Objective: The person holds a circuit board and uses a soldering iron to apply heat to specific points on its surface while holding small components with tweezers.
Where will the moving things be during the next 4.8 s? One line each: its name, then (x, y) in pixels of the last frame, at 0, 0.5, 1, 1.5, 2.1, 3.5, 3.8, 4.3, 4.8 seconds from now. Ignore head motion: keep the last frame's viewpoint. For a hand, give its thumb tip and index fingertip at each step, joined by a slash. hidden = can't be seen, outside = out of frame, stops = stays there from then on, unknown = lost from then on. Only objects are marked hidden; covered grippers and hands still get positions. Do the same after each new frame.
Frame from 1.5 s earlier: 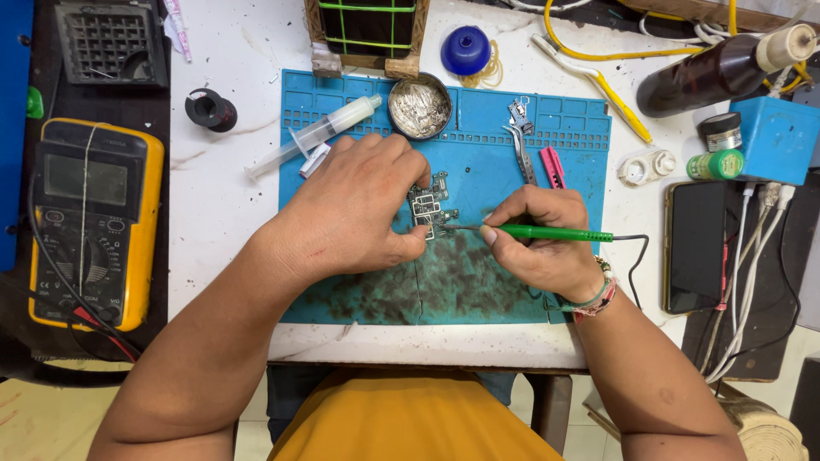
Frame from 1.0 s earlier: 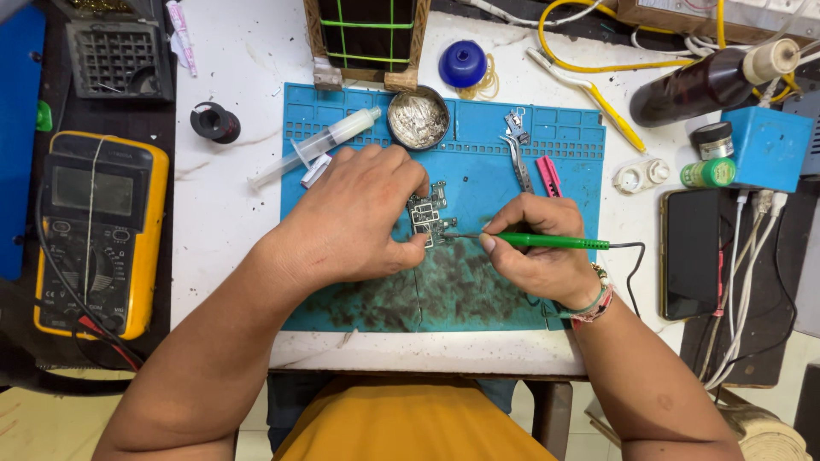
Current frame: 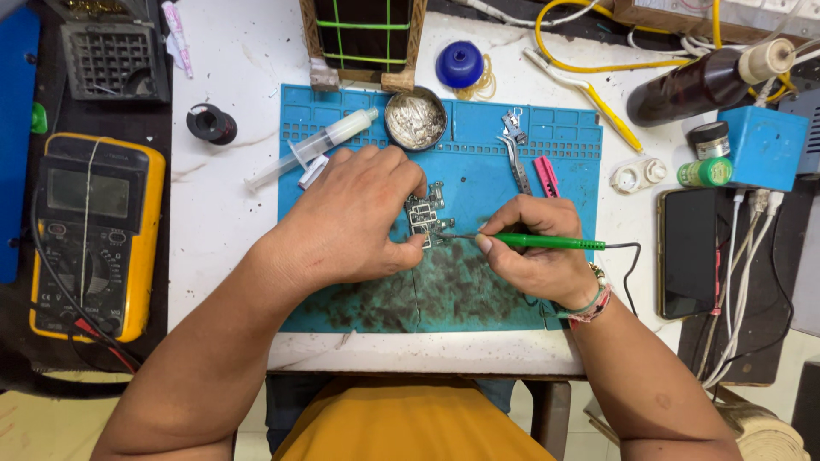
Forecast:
green soldering iron: (532, 241) (574, 311) (651, 384) (532, 259) (520, 247) stops
left hand: (416, 244)/(410, 196) (459, 297)/(462, 252) (530, 348)/(540, 309) (411, 263)/(407, 213) (395, 252)/(392, 199) stops
right hand: (486, 238)/(494, 233) (529, 299)/(534, 295) (606, 366)/(611, 361) (485, 253)/(494, 248) (473, 242)/(482, 239) stops

